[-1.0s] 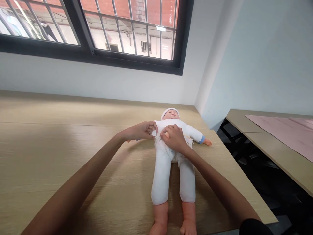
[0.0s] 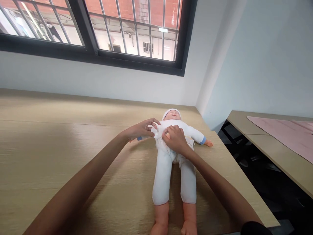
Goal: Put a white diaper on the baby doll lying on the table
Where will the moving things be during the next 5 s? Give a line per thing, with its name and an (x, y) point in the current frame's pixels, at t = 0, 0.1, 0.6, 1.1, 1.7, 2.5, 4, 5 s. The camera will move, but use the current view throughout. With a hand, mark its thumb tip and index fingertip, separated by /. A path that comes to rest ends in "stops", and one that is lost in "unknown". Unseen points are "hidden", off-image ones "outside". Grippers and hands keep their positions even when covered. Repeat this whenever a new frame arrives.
left hand: (154, 135)/(159, 127) (155, 135)/(159, 126) (155, 139)/(160, 128) (157, 134)/(160, 126) (157, 133)/(160, 127) (159, 134)/(159, 127) (157, 132)/(158, 128) (149, 138)/(145, 140)
right hand: (165, 135)/(164, 136) (165, 134)/(164, 137) (165, 134)/(164, 136) (163, 136)/(159, 133) (162, 139)/(157, 139) (162, 140)/(154, 140) (170, 145)/(166, 138) (154, 151)/(155, 149)

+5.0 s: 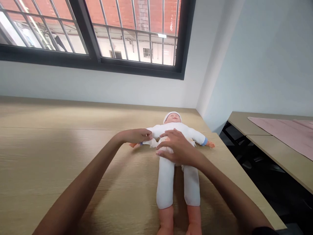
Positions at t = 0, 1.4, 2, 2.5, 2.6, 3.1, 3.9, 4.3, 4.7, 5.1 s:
left hand: (152, 142)/(148, 143) (160, 142)/(157, 144) (170, 140)/(167, 146) (171, 137)/(165, 143) (173, 139)/(168, 144) (175, 136)/(168, 143) (174, 139)/(173, 140) (176, 140)/(175, 141) (174, 141)/(173, 141) (173, 142)/(174, 142)
right hand: (157, 155)/(158, 152) (168, 142)/(165, 139) (165, 146)/(164, 141) (178, 144)/(174, 137) (177, 145)/(173, 139) (176, 146)/(172, 140) (189, 139)/(185, 137) (188, 141)/(187, 141) (189, 140)/(188, 141) (188, 141)/(185, 141)

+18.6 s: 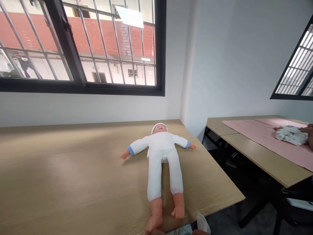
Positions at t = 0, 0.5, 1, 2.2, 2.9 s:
baby doll in white outfit: (163, 153) (163, 153) hidden (158, 133) (152, 133)
white diaper: hidden (171, 227) (183, 223) hidden (190, 144)

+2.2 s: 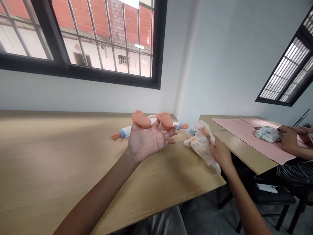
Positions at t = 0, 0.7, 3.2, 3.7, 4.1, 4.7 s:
baby doll in white outfit: (153, 125) (148, 125) (149, 124) (154, 138) (154, 145) (154, 143)
white diaper: hidden (185, 136) hidden hidden (153, 162) (153, 162)
left hand: (154, 122)/(167, 119) (143, 115)/(159, 113) (148, 112)/(166, 117) (148, 138)/(168, 146) (151, 168)/(164, 173) (149, 164)/(161, 172)

